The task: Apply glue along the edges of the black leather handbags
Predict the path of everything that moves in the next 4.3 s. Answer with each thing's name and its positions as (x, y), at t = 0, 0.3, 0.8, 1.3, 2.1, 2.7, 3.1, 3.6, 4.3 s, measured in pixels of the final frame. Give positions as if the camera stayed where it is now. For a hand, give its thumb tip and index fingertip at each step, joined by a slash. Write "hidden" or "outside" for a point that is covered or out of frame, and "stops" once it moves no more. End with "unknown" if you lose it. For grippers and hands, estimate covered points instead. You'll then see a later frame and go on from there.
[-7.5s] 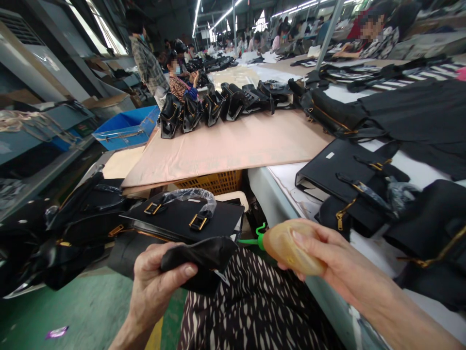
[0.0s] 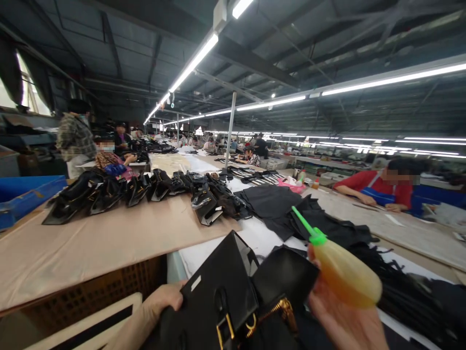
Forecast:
glue bottle with green nozzle: (345, 273) (338, 262) (324, 241) (308, 236) (289, 232) (292, 235) (290, 236) (288, 238) (270, 234)
black leather handbag with gold buckles: (229, 301) (262, 297) (285, 290) (260, 296) (230, 288) (212, 312) (210, 313) (211, 313) (198, 316)
left hand: (178, 309)/(205, 290) (226, 305)/(235, 301) (257, 303)/(264, 296) (272, 335)/(269, 292) (216, 271)/(233, 224) (216, 227)/(215, 238) (191, 239)/(194, 235) (195, 252)/(219, 240) (186, 272)/(198, 263)

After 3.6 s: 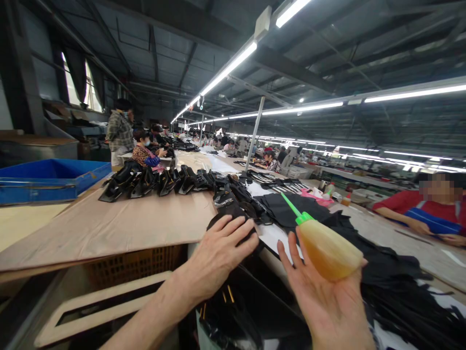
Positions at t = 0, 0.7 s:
glue bottle with green nozzle: (328, 250) (309, 242)
black leather handbag with gold buckles: (251, 301) (236, 302)
left hand: (234, 244)/(256, 238) (224, 260)/(234, 256)
right hand: (354, 248)/(321, 235) (336, 238)/(309, 228)

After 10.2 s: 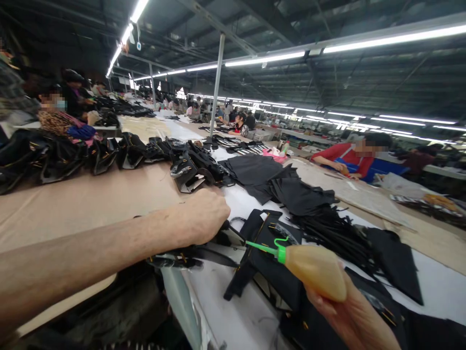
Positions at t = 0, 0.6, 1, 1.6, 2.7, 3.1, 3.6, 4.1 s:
glue bottle with green nozzle: (313, 269) (296, 280) (295, 297) (299, 307) (300, 325) (294, 332) outside (294, 337)
black leather handbag with gold buckles: (197, 250) (193, 251) (183, 241) (183, 249) (181, 261) (181, 264) stops
left hand: (212, 221)/(213, 226) (211, 222)/(215, 224) (211, 240)/(214, 240) (206, 250)/(213, 252) (185, 278)/(203, 272) (180, 288)/(202, 277) (179, 295)/(201, 279) (176, 303)/(203, 276)
right hand: (327, 262)/(314, 261) (305, 289)/(291, 257) (301, 308)/(283, 271) (306, 310)/(291, 277) (311, 314)/(296, 295) (304, 314)/(293, 307) (305, 331)/(289, 319) (300, 320)/(290, 308)

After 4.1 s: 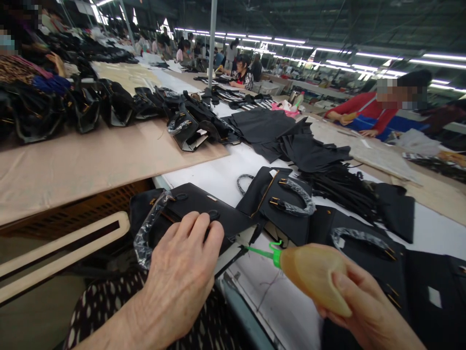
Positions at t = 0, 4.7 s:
left hand: (193, 253)/(218, 229) (192, 230)/(210, 232)

